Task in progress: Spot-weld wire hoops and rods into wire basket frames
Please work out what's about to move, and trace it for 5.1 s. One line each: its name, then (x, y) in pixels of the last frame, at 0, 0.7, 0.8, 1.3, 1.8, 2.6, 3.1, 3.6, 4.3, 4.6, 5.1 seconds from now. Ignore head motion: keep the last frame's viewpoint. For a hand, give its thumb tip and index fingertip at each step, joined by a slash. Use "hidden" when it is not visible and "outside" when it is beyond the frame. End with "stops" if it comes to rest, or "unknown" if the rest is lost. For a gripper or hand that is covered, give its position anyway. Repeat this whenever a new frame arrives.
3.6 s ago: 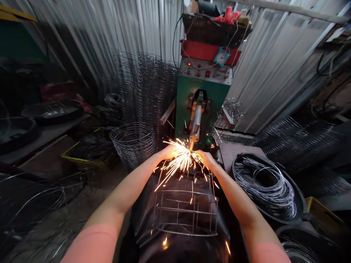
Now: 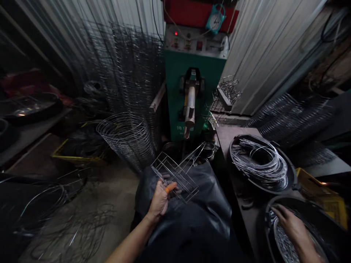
wire basket frame with hoop: (177, 176) (174, 178) (174, 179) (173, 180) (174, 178) (173, 166) (172, 162) (173, 162) (171, 165) (173, 167) (175, 169)
small bent wire piece: hidden hidden hidden (196, 162) (195, 161) (191, 144) (190, 140) hidden hidden hidden hidden
left hand: (175, 185)/(167, 177) (167, 187)/(163, 182) (168, 186)/(164, 182) (169, 188)/(165, 183) (169, 188)/(165, 182) (167, 167)/(165, 166) (168, 159)/(165, 161) (169, 160)/(165, 160) (164, 161)/(163, 160) (162, 157)/(154, 161) (185, 146)/(177, 147)
right hand: (267, 203)/(265, 202) (194, 161)/(195, 162) (195, 161)/(196, 163) (196, 161)/(196, 164) (197, 157)/(197, 163) (192, 143)/(192, 148) (190, 139)/(190, 143) (192, 173)/(189, 175) (190, 171)/(184, 171) (190, 172)/(185, 172) (191, 173)/(186, 174)

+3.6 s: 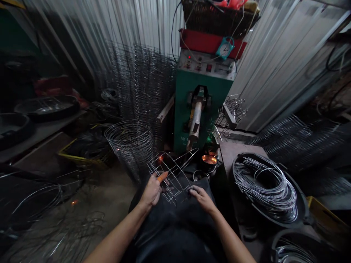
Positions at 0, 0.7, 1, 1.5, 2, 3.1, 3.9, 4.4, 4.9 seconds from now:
wire basket frame with hoop: (172, 175) (170, 178) (172, 182) (174, 183) (174, 177) (178, 187) (172, 186) (172, 184) (172, 182)
left hand: (168, 174)/(164, 173) (163, 174)/(163, 173) (161, 170)/(153, 172) (186, 160)/(178, 160) (186, 157)/(178, 156) (182, 178)/(179, 156) (163, 227)/(165, 216) unknown
right hand: (191, 190)/(187, 192) (189, 187)/(183, 186) (189, 188)/(184, 188) (189, 190)/(184, 190) (187, 187)/(181, 188) (190, 188)/(184, 190) (256, 218)/(253, 209) outside outside

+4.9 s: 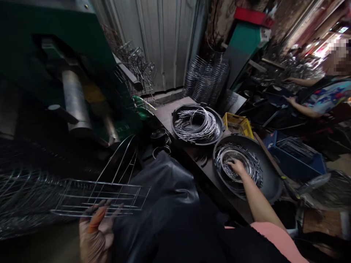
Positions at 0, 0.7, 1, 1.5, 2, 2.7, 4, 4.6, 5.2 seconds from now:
wire basket frame with hoop: (105, 190) (108, 188) (112, 189) (105, 199) (109, 199) (104, 205) (113, 193) (109, 189) (97, 191)
small bent wire piece: hidden hidden hidden (129, 159) (128, 163) (130, 166) (119, 149) (114, 145) hidden
left hand: (107, 205)/(100, 208) (116, 207)/(104, 206) (116, 206)/(106, 205) (105, 220)/(98, 215) (108, 218)/(101, 214) (79, 224)/(51, 227) (119, 155)/(114, 157) (111, 148)/(108, 150) (107, 148)/(103, 152)
right hand: (228, 162)/(227, 160) (232, 165)/(232, 163) (214, 152)/(212, 152) (125, 158)/(134, 161) (129, 159)/(135, 163) (128, 161)/(135, 166) (118, 146)/(126, 152) (111, 140)/(117, 145) (120, 175)/(121, 180)

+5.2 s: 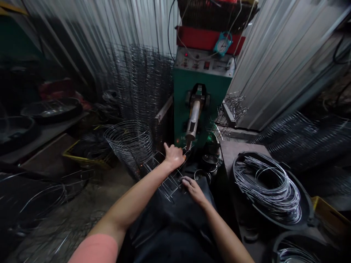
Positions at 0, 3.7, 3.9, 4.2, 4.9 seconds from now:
curved wire grid frame: hidden (107, 116) (137, 155) (169, 185) (175, 193)
left hand: (185, 154)/(181, 154) (88, 117)/(88, 123) (87, 145)/(92, 151) (141, 161)/(143, 161) (180, 190)/(177, 181)

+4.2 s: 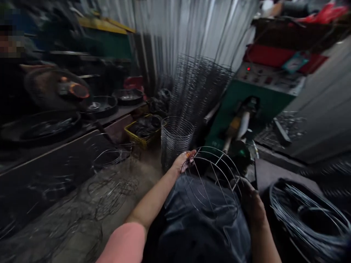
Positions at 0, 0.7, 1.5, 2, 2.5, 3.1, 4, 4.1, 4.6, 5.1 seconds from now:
curved wire grid frame: (211, 179) (214, 188) (221, 186) hidden hidden (220, 186) (214, 190) (213, 191) (211, 166) (213, 165)
open wire hoop: hidden hidden hidden hidden hidden hidden hidden outside (258, 185) (238, 171)
left hand: (194, 151)/(194, 152) (221, 187)/(215, 179) (225, 186)/(217, 179) unknown
right hand: (249, 185)/(237, 177) (236, 191)/(231, 186) (300, 209)/(304, 213) (300, 211)/(305, 213) outside (349, 240)/outside unknown

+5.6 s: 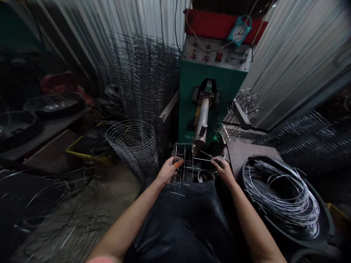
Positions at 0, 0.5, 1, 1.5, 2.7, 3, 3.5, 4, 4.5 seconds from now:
curved wire grid frame: (182, 169) (184, 168) (184, 166) (182, 168) (184, 167) (184, 166) (183, 163) stops
open wire hoop: (208, 164) (209, 162) (210, 160) (210, 161) (213, 166) (212, 163) (209, 158) (209, 155) (208, 155)
left hand: (184, 161)/(182, 161) (186, 159)/(183, 159) (186, 157)/(183, 158) (187, 156)/(183, 156) (188, 157)/(183, 157) (187, 157)/(183, 158) (186, 155)/(182, 156) (187, 153)/(183, 153) (188, 150)/(183, 151)
right hand: (212, 161)/(211, 163) (212, 159)/(211, 161) (211, 158)/(211, 160) (213, 158)/(212, 160) (227, 183)/(226, 181) (217, 172)/(215, 171) (209, 160)/(207, 161) (208, 157)/(207, 158) (208, 155)/(207, 156)

